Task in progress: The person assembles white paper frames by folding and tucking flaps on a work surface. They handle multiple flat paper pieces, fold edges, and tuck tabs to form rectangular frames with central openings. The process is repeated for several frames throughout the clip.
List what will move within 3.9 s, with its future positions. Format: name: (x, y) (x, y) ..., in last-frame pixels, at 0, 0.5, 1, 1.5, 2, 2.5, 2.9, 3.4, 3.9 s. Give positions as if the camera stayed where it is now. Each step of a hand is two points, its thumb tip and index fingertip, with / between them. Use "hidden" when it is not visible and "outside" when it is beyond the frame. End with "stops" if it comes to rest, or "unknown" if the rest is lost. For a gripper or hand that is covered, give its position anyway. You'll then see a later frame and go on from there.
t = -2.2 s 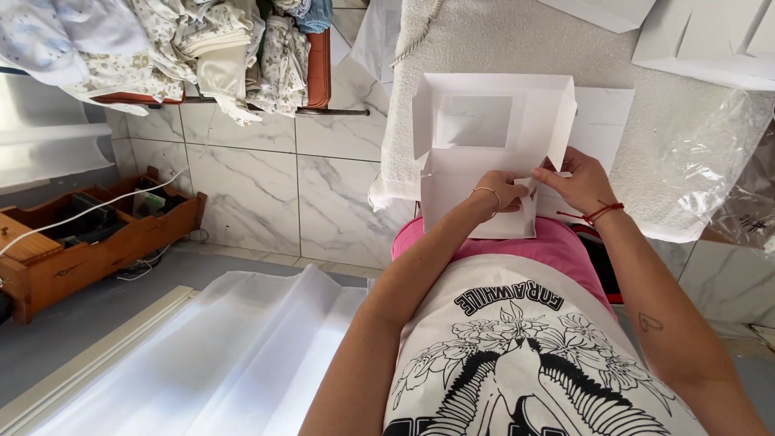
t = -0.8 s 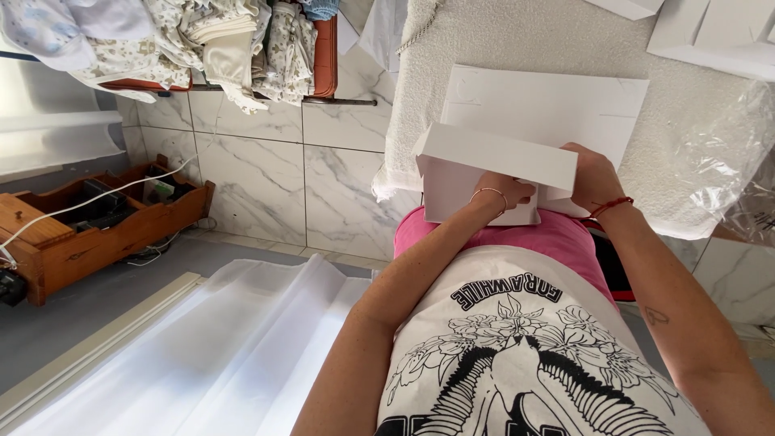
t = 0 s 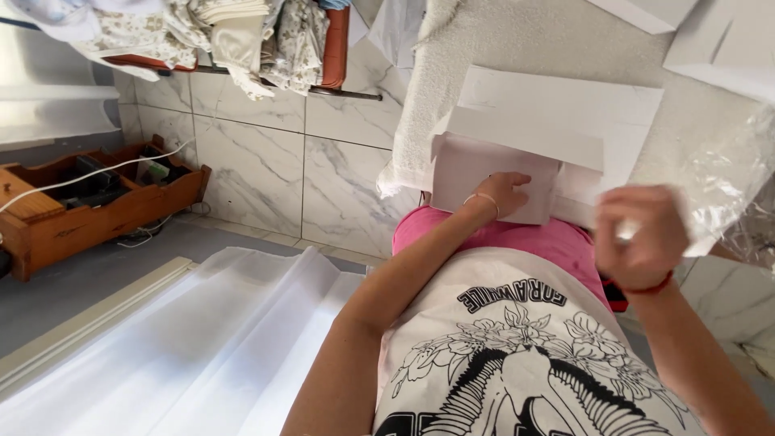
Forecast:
white paper box with window: (511, 163) (490, 156) (485, 150) (492, 142) (486, 152) (483, 159) (488, 150) (484, 158) (530, 128)
left hand: (520, 194)/(528, 180) (419, 184)/(414, 167) (412, 172)/(421, 172) (416, 159)/(419, 158) (422, 163)/(420, 156) (425, 159)/(420, 157) (421, 150)/(417, 147) (427, 168)/(406, 140) (463, 147)/(456, 89)
right hand: (609, 199)/(596, 206) (437, 157)/(415, 158) (444, 128)/(445, 135) (447, 126)/(452, 134) (432, 136)/(434, 144) (434, 129)/(412, 140) (424, 132)/(402, 143) (438, 158)/(433, 159) (592, 145)/(626, 123)

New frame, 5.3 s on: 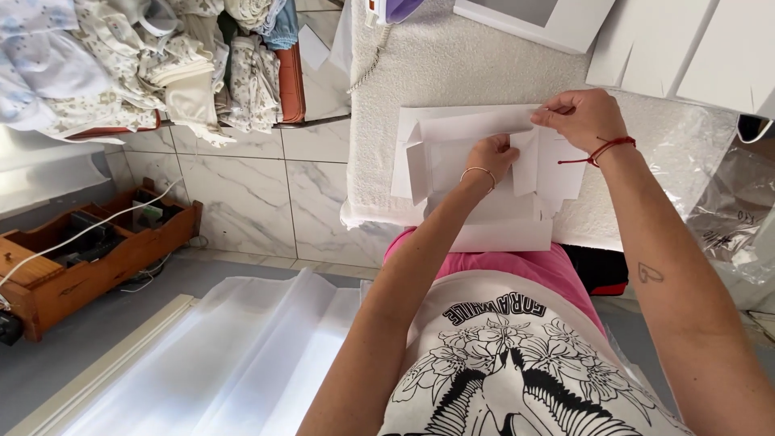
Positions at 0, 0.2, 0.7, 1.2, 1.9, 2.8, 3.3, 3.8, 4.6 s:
white paper box with window: (484, 179) (476, 185) (474, 194) (471, 201) (467, 201) (453, 203) (442, 207) (452, 204) (463, 209)
left hand: (514, 157)/(516, 152) (520, 165)/(512, 154) (525, 172)/(526, 165) (520, 182)/(526, 166) (505, 197)/(503, 164) (405, 184)/(398, 172) (388, 193)/(388, 193) (402, 193)/(391, 184) (414, 210)/(403, 199)
right hand: (534, 117)/(541, 114) (526, 129)/(535, 123) (531, 151)/(533, 143) (531, 164)/(535, 154) (530, 161)/(526, 149) (410, 147)/(403, 150) (397, 156)/(395, 157) (399, 158)/(403, 162) (406, 172)/(414, 176)

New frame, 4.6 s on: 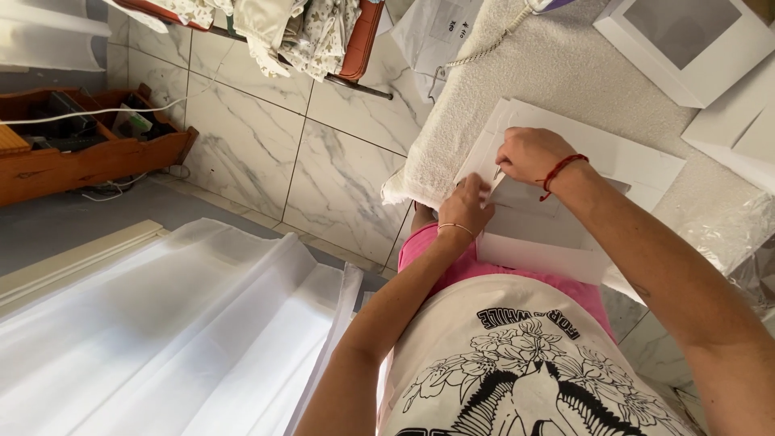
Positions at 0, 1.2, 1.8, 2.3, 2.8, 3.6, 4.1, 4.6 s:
white paper box with window: (551, 218) (556, 223) (562, 221) (554, 213) (564, 231) (542, 255) (566, 253) outside
left hand: (493, 205)/(487, 190) (503, 188)/(497, 185) (510, 187)/(505, 186) (499, 178)/(498, 148) (499, 184)/(524, 165) (458, 228)/(497, 204) (504, 250)/(524, 214) (569, 105)/(632, 68)
right hand: (505, 164)/(511, 170) (526, 158)/(527, 175) (524, 166)/(523, 168) (564, 173)/(566, 135) (633, 243)/(634, 211) (592, 296)/(593, 249) (590, 299)/(608, 261) outside

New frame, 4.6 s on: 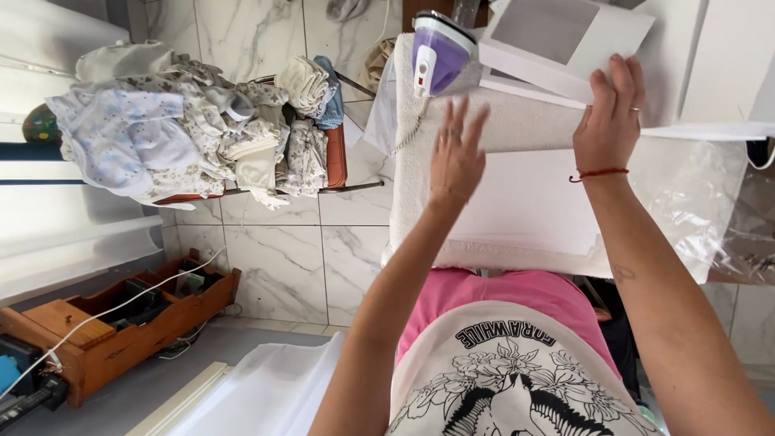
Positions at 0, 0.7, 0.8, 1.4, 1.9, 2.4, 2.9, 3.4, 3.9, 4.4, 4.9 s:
white paper box with window: (563, 42) (556, 62) (556, 62) (556, 62) (556, 62) (556, 62) hidden hidden hidden hidden hidden
white die-cut paper box blank with window: (523, 200) (520, 195) (520, 194) (503, 192) (501, 198) (512, 219) (513, 235) (514, 194) (508, 184) (505, 187) (508, 170)
left hand: (467, 148)/(483, 112) (445, 211)/(439, 195) (448, 212)/(438, 195) (428, 207)/(416, 198) (431, 210)/(413, 183) (412, 209)/(409, 220) (417, 213)/(437, 227) (458, 238)/(434, 202) (504, 254)/(486, 211) (445, 257)/(424, 250) (473, 265)/(469, 239)
right hand: (612, 102)/(597, 81) (584, 207)/(603, 189) (589, 204)/(608, 185) (570, 214)/(587, 182) (561, 216)/(586, 182) (586, 220)/(588, 215) (572, 231)/(579, 200) (571, 237)/(586, 210) (522, 244)/(528, 208) (563, 259)/(574, 249) (545, 259)/(550, 235)

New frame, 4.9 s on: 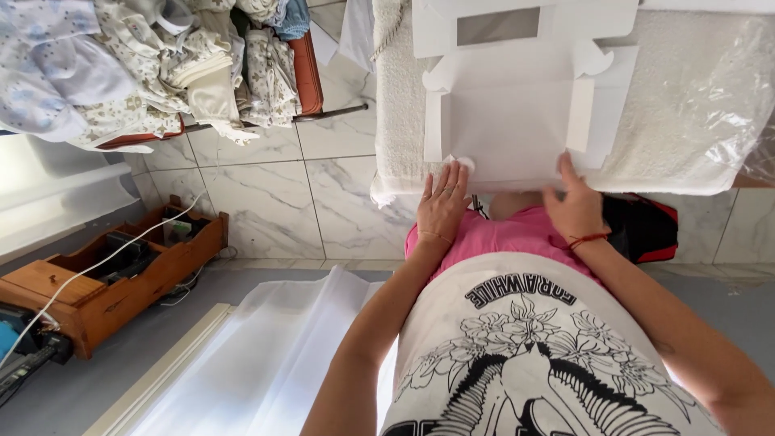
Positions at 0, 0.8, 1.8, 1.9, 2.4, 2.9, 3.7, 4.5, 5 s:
white die-cut paper box blank with window: (511, 79) (513, 83) (515, 86) (519, 82) (514, 77) (528, 78) (518, 81) (518, 71) (495, 82)
left hand: (469, 199)/(464, 169) (464, 184)/(480, 168) (469, 171)/(476, 141) (468, 171)/(470, 137) (477, 159)/(476, 169) (613, 135)/(606, 103) (571, 130)/(576, 115) (518, 121)/(541, 108) (410, 150)/(430, 139)
right hand: (552, 187)/(558, 158) (561, 185)/(555, 173) (546, 165)/(554, 132) (560, 165)/(577, 128) (576, 164)/(581, 162) (579, 174)/(586, 167) (588, 152)/(589, 146) (590, 127)/(605, 122) (438, 158)/(450, 157)

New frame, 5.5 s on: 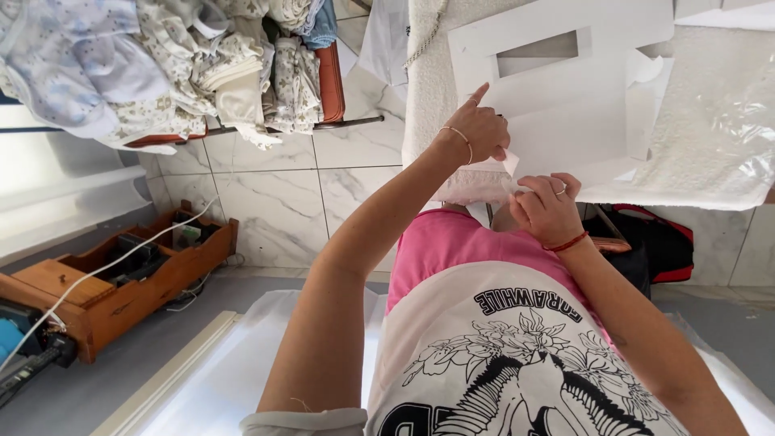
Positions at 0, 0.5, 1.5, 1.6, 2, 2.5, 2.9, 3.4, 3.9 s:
white die-cut paper box blank with window: (555, 99) (565, 93) (533, 123) (529, 128) (537, 124) (538, 125) (546, 111) (539, 121) (533, 150)
left hand: (502, 153)/(495, 155) (528, 155)/(527, 155) (473, 169)/(446, 158) (470, 169)/(449, 155) (488, 170)/(466, 144) (509, 169)/(494, 125) (470, 143)/(480, 106) (592, 164)/(576, 163) (585, 178)/(580, 168)
right hand: (515, 191)/(523, 201) (515, 176)/(531, 173) (604, 105)/(621, 90) (605, 109)/(625, 94) (617, 114)/(631, 98) (592, 116)/(590, 106) (615, 99)/(609, 110) (604, 104)/(603, 113) (593, 142)/(602, 135)

